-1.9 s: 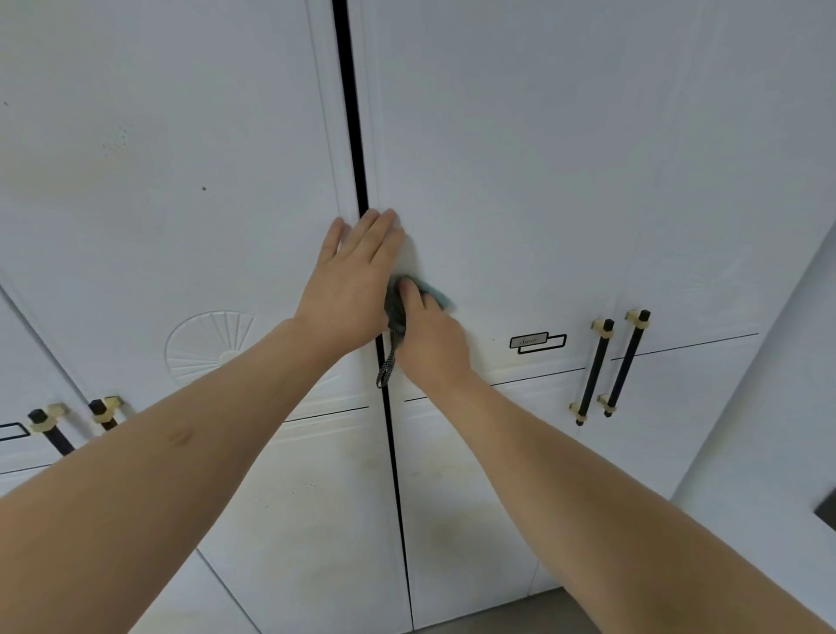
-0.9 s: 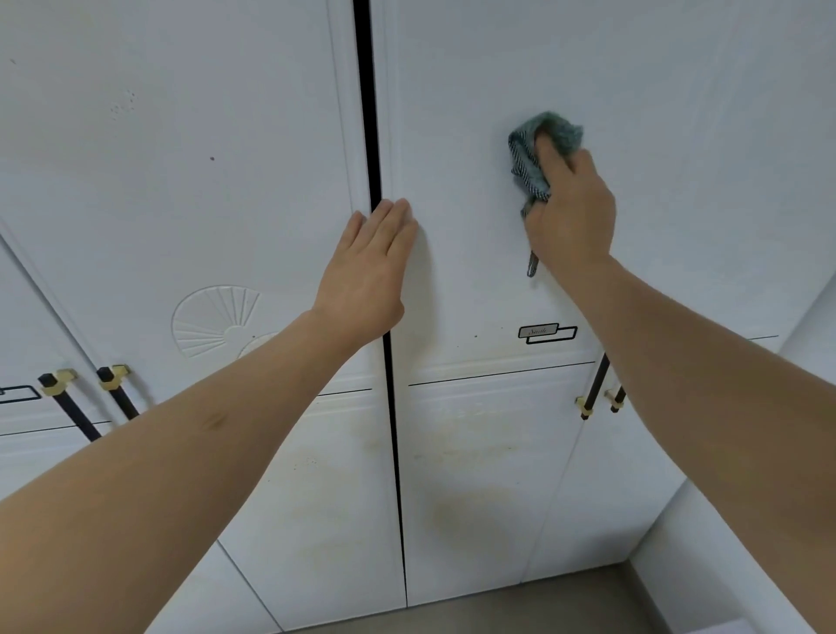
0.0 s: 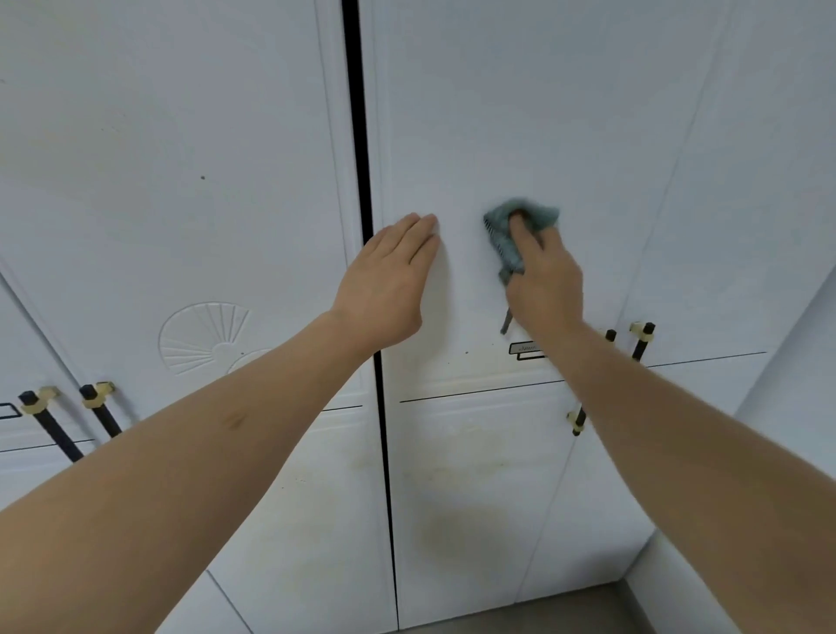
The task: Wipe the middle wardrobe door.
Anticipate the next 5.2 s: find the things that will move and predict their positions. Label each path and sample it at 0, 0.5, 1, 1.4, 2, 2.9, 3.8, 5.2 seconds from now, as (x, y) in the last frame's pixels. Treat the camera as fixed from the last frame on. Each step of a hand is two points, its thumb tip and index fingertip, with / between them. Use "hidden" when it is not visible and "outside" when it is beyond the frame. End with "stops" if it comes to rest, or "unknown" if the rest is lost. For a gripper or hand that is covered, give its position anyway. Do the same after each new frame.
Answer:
teal cleaning cloth: (512, 229) (547, 217) (441, 342) (511, 339) (394, 376) (448, 374) (509, 378) (499, 373)
left hand: (395, 296)/(425, 237) (400, 301)/(430, 240) (353, 321)/(390, 276) (355, 323)/(391, 276) (359, 337)/(395, 281) (405, 360)/(430, 297) (406, 352)/(436, 295) (415, 388)/(436, 321)
right hand: (513, 273)/(512, 219) (546, 264)/(549, 205) (443, 394)/(444, 337) (501, 375)/(511, 327) (414, 402)/(387, 373) (421, 398)/(440, 369) (479, 396)/(482, 393) (498, 410)/(507, 364)

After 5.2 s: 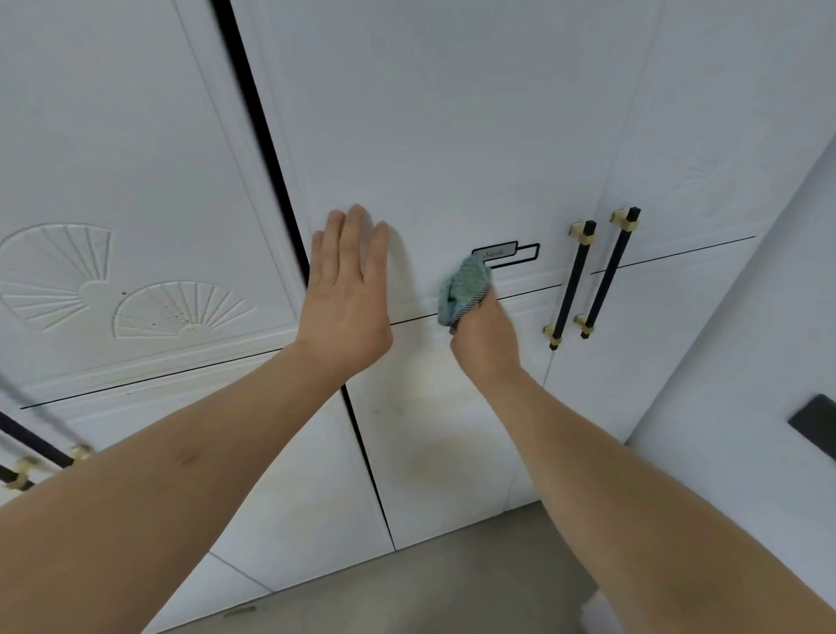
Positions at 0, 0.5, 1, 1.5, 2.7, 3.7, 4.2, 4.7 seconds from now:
teal cleaning cloth: (464, 289) (505, 293) (372, 356) (463, 293) (483, 327) (525, 332) (410, 380) (525, 358)
left hand: (360, 313)/(375, 226) (335, 299)/(359, 232) (343, 330)/(358, 270) (347, 343)/(359, 293) (341, 359)/(360, 310) (375, 374)/(363, 312) (390, 371)/(393, 323) (407, 371)/(421, 329)
right hand: (466, 331)/(473, 277) (482, 326)/(492, 319) (399, 374)/(376, 341) (448, 320)/(475, 286) (472, 351)/(489, 317) (505, 354)/(527, 333) (433, 394)/(417, 355) (512, 384)/(533, 359)

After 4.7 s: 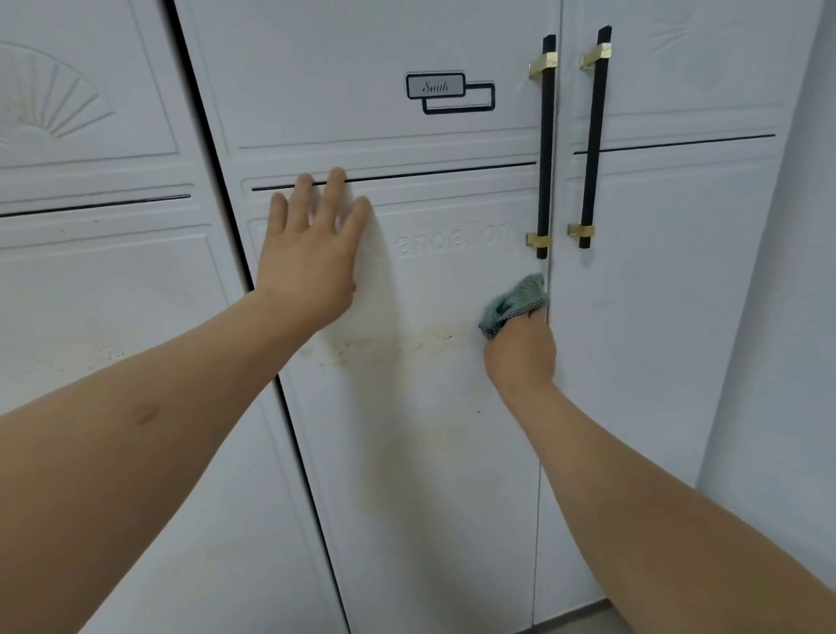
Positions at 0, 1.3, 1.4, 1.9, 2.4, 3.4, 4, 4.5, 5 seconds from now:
teal cleaning cloth: (513, 303) (490, 310) (433, 319) (441, 318) (425, 383) (463, 387) (537, 386) (327, 448) (312, 446)
left hand: (343, 283)/(353, 202) (303, 339)/(295, 235) (303, 340)/(294, 235) (342, 335)/(298, 235) (358, 330)/(298, 237) (358, 325)/(296, 235) (330, 369)/(335, 299) (276, 387)/(313, 327) (271, 394)/(301, 341)
right hand: (500, 340)/(524, 307) (476, 345)/(489, 323) (425, 364)/(443, 325) (458, 347)/(451, 292) (433, 429)/(429, 390) (451, 424)/(462, 392) (528, 425)/(539, 403) (338, 502)/(333, 465) (353, 447)/(311, 419)

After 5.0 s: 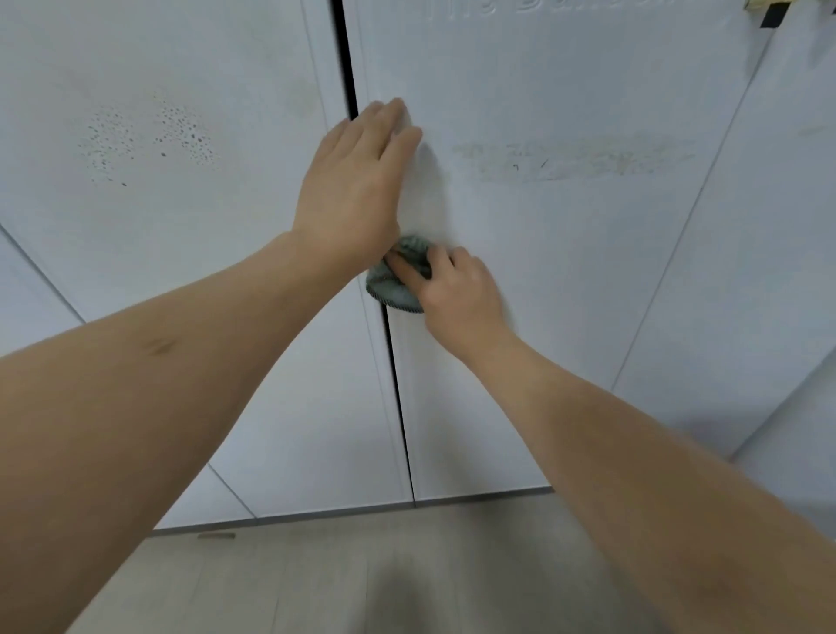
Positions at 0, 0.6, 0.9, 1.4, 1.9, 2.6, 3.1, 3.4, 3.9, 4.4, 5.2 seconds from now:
teal cleaning cloth: (398, 275) (579, 207) (552, 315) (451, 332) (614, 334) (413, 376) (514, 392) (533, 359) (557, 334) (559, 331) (683, 301)
left hand: (364, 197)/(401, 135) (402, 252)/(445, 196) (397, 281)/(440, 222) (409, 293)/(447, 238) (417, 297)/(449, 236) (407, 304)/(446, 243) (505, 384)/(505, 369) (547, 313)/(535, 331) (511, 308)/(517, 307) (541, 314)/(529, 317) (512, 257)/(511, 243)
right hand: (443, 282)/(399, 246) (577, 247)/(583, 181) (529, 350)/(546, 321) (473, 354)/(455, 310) (591, 363)/(607, 345) (436, 388)/(404, 355) (521, 379)/(499, 368) (559, 345)/(555, 367) (585, 350)/(559, 333) (597, 337)/(560, 324) (682, 294)/(685, 294)

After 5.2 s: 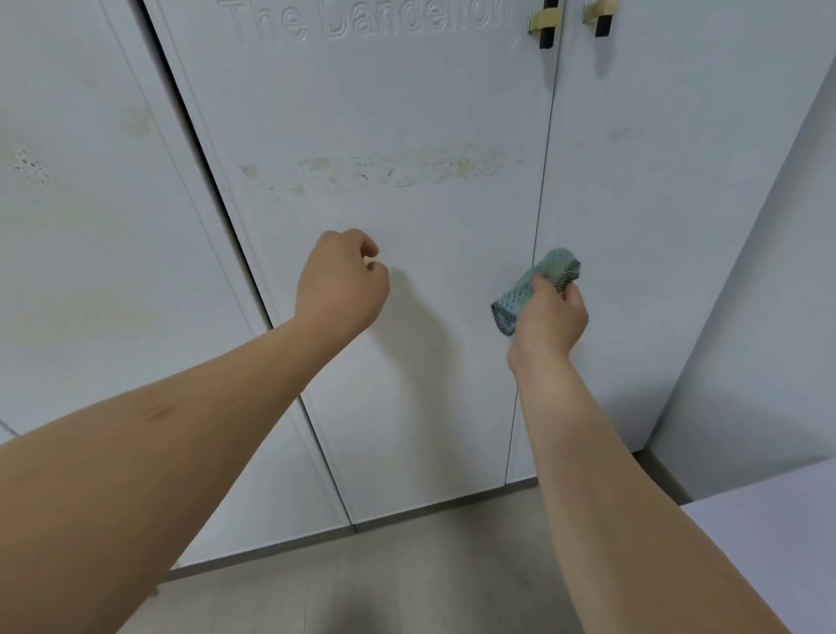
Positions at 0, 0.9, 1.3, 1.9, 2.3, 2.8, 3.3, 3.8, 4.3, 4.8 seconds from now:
teal cleaning cloth: (534, 288) (493, 317) (368, 342) (434, 338) (388, 218) (385, 358) (428, 261) (332, 369) (459, 373) (475, 297)
left hand: (366, 258)/(370, 246) (330, 286)/(320, 265) (324, 299)/(322, 272) (313, 308)/(323, 284) (295, 289)/(314, 268) (320, 321)/(347, 300) (345, 295)/(355, 285) (343, 328)/(356, 303) (345, 344)/(363, 312) (368, 333)/(397, 291)
right hand: (534, 282)/(533, 281) (493, 345)/(480, 320) (364, 364)/(367, 338) (429, 364)/(433, 341) (387, 231)/(399, 203) (371, 373)/(390, 343) (424, 285)/(437, 246) (331, 387)/(329, 348) (442, 387)/(468, 365) (454, 317)/(478, 289)

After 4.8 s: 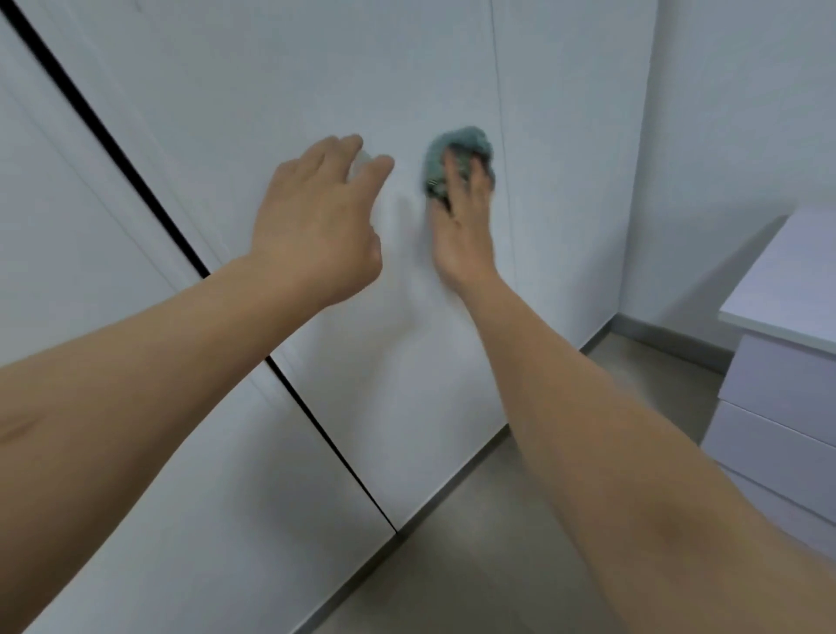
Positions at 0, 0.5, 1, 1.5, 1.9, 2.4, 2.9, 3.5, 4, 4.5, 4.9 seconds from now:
teal cleaning cloth: (456, 161) (419, 297) (404, 210) (387, 332) (504, 318) (410, 307) (390, 338) (482, 314) (448, 143) (343, 220) outside
left hand: (358, 228)/(376, 152) (345, 263)/(376, 181) (327, 261)/(373, 182) (314, 334)/(351, 255) (309, 347)/(355, 268) (314, 342)/(360, 267) (319, 348)/(357, 268) (363, 342)/(389, 272) (383, 328)/(397, 270) (292, 152)/(305, 157) outside
right hand: (440, 195)/(453, 152) (366, 315)/(410, 281) (360, 249)/(384, 203) (384, 367)/(373, 337) (485, 312)/(503, 305) (366, 330)/(401, 294) (352, 360)/(383, 323) (466, 320)/(485, 299) (428, 179)/(440, 141) (336, 245)/(328, 243) outside

